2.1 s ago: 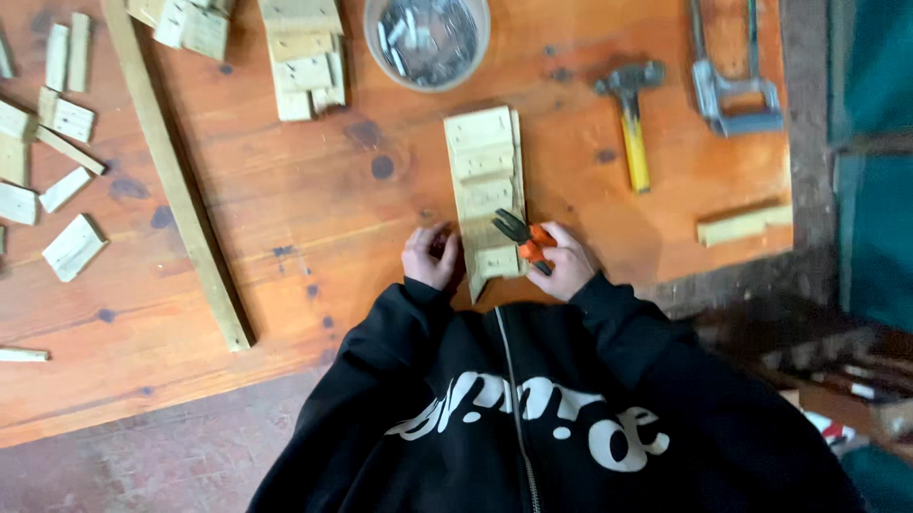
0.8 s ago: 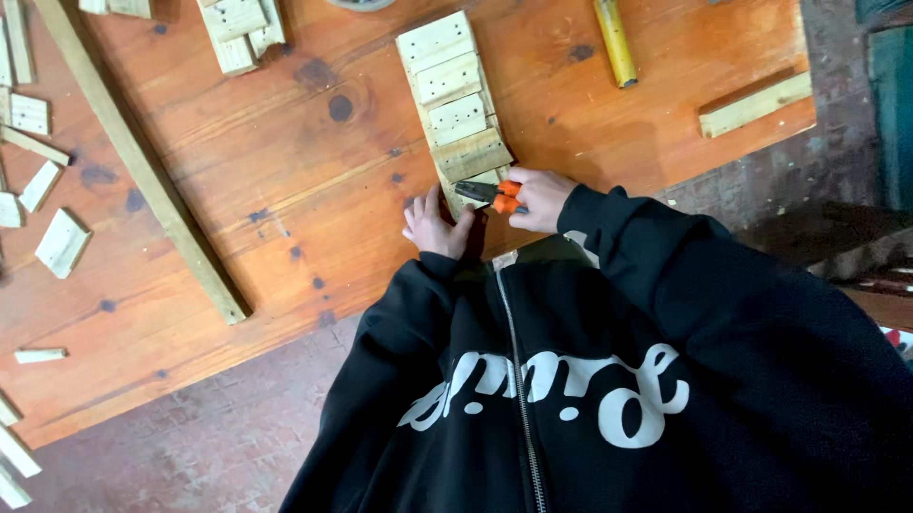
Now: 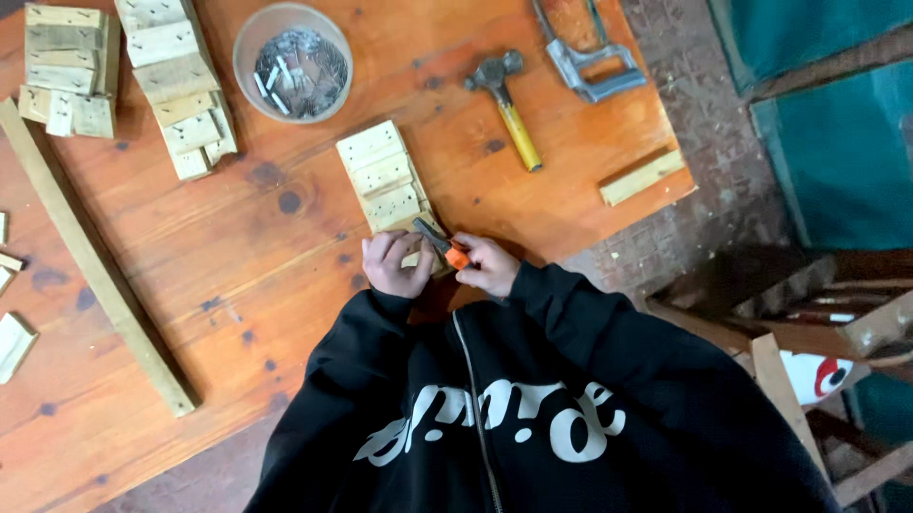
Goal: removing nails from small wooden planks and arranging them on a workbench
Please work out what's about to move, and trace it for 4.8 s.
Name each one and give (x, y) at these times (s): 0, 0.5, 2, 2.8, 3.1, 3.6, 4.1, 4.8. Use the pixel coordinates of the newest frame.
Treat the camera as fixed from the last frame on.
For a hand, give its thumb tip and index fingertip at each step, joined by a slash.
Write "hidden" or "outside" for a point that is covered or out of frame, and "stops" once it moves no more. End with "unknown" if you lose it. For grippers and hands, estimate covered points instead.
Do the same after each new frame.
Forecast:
orange-handled pliers: (447, 248) (460, 166) (453, 127) stops
small pale square plank: (414, 261) (414, 261) (414, 261) (414, 262) (410, 273) (322, 340) (256, 388) (246, 385)
left hand: (422, 237)/(421, 234) (373, 173)/(374, 174) (331, 194)/(328, 188) (407, 278)/(402, 277) (402, 284)/(393, 282) (336, 347)/(335, 346) (270, 397)/(279, 390) (305, 324)/(311, 321)
right hand: (453, 276)/(471, 279) (456, 196)/(471, 209) (438, 157)/(441, 156) (437, 261)/(439, 258) (429, 263)/(428, 260) (321, 333)/(311, 330) (258, 379)/(249, 385) (322, 314)/(314, 314)

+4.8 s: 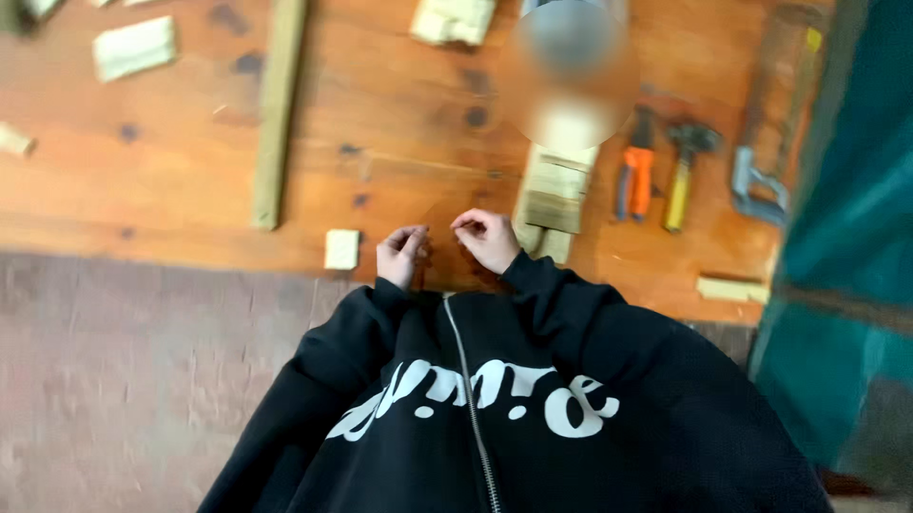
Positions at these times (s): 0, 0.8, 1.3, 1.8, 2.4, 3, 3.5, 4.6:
short darker brown plank: (552, 212) (548, 210) (466, 225) (366, 247) (358, 236) stops
short pale plank with nail holes: (558, 178) (558, 178) (558, 178) (558, 178) (558, 178) (558, 178) (559, 172) (320, 239)
left hand: (423, 228)/(425, 229) (522, 202)/(512, 193) (442, 245)/(432, 241) (339, 288)/(356, 279) (365, 270)/(381, 271) (516, 188)/(512, 196) (545, 178)/(525, 173) (321, 260)/(325, 257)
right hand: (461, 229)/(456, 225) (572, 232)/(578, 212) (498, 220)/(491, 198) (387, 225)/(373, 215) (383, 209)/(385, 201) (553, 210)/(554, 202) (573, 196)/(575, 181) (338, 220)/(323, 215)

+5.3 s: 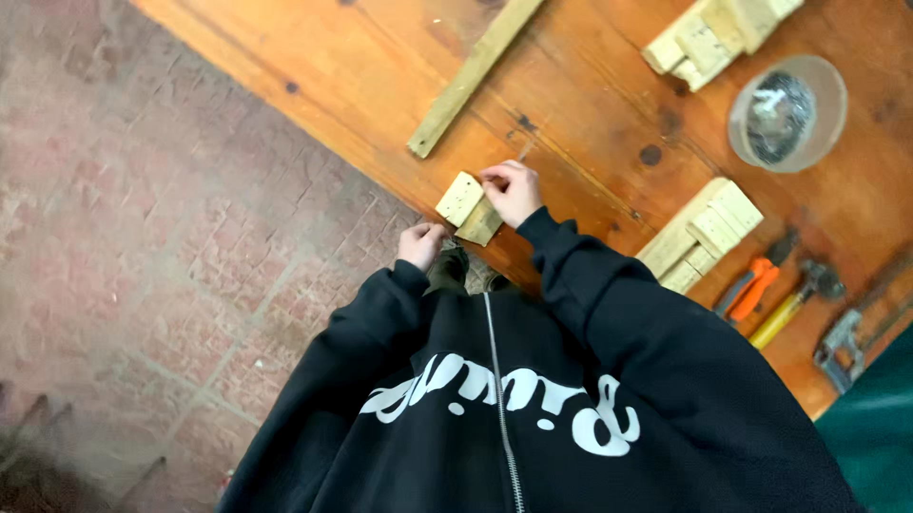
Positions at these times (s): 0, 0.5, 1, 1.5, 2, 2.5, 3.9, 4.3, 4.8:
thick pale plank with nail holes: (716, 229) (716, 229) (716, 229) (690, 240) (586, 214) (486, 215) stops
wide pale plank with nail holes: (736, 208) (736, 208) (736, 208) (736, 208) (736, 208) (736, 208) (736, 208) (735, 201) (688, 188)
left hand: (445, 230)/(448, 235) (566, 229)/(570, 239) (682, 225)/(677, 218) (668, 236)/(648, 224) (572, 234)/(553, 225) (478, 242)/(468, 238) (749, 186)/(725, 177) (745, 184)/(716, 173) (671, 194)/(654, 177)
right hand: (486, 186)/(480, 175) (575, 232)/(578, 226) (704, 258)/(707, 252) (700, 258)/(708, 248) (612, 218)/(616, 201) (513, 212)/(511, 195) (744, 251)/(747, 243) (742, 232)/(754, 219) (715, 213)/(722, 199)

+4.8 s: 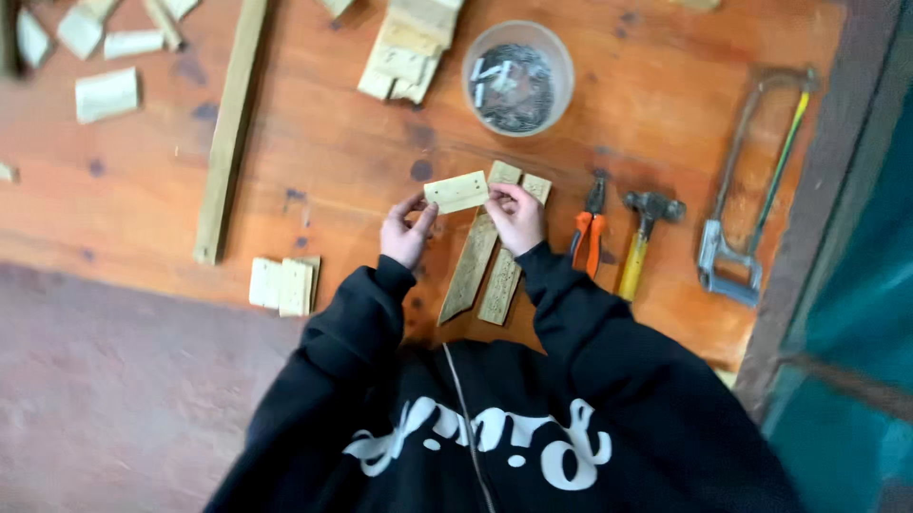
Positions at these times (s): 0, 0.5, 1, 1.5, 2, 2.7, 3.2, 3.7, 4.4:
wide pale plank with nail holes: (456, 192) (320, 268) (268, 283) (269, 281) (272, 271) stops
long board with pointed end: (476, 242) (476, 242) (476, 242) (476, 242) (476, 242) (476, 242) (495, 236) (468, 234) (404, 213)
long rectangular speckled board: (509, 256) (509, 256) (509, 256) (509, 256) (509, 256) (509, 256) (528, 251) (528, 251) (454, 233)
left hand: (434, 206)/(422, 196) (307, 295)/(306, 291) (257, 312)/(259, 309) (260, 312)/(262, 309) (253, 315)/(249, 313) (436, 273)/(427, 261) (507, 252)/(480, 217) (486, 258)/(455, 229) (418, 236)/(393, 211)
right hand: (490, 204)/(491, 188) (331, 262)/(327, 243) (286, 271)/(265, 253) (284, 265)/(264, 253) (289, 265)/(272, 253) (499, 273)/(505, 261) (512, 251)/(548, 232) (516, 250)/(541, 232) (443, 232)/(472, 212)

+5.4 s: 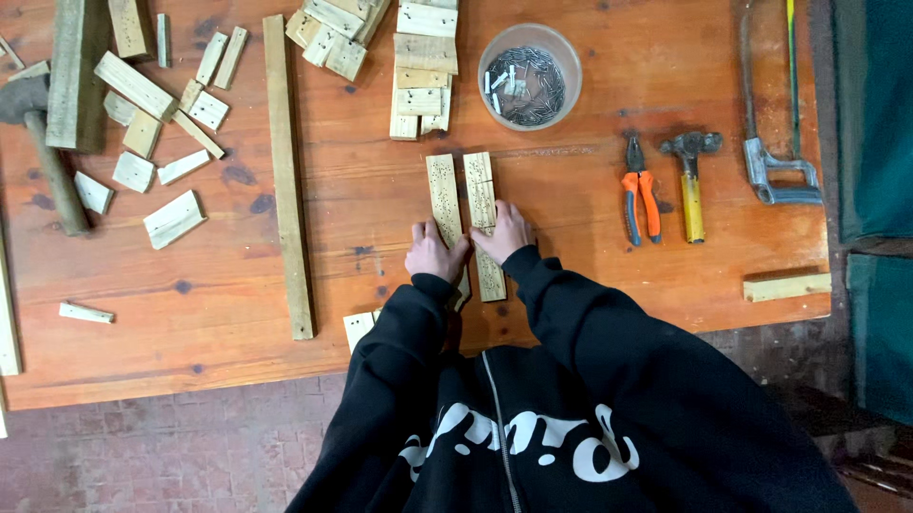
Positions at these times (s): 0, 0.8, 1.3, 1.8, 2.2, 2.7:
long board with pointed end: (448, 225) (432, 219) (420, 219) (420, 218) (419, 222) (426, 218)
long rectangular speckled board: (485, 227) (465, 218) (449, 218) (449, 218) (450, 222) (456, 209)
left hand: (468, 241)/(435, 218) (450, 234)/(416, 214) (439, 233)/(407, 218) (436, 234)/(404, 216) (440, 232)/(399, 211) (483, 244)/(463, 217)
right hand: (473, 228)/(496, 202) (452, 222)/(476, 194) (437, 223)/(460, 194) (437, 222)/(459, 193) (442, 220)/(465, 191) (529, 241)/(542, 227)

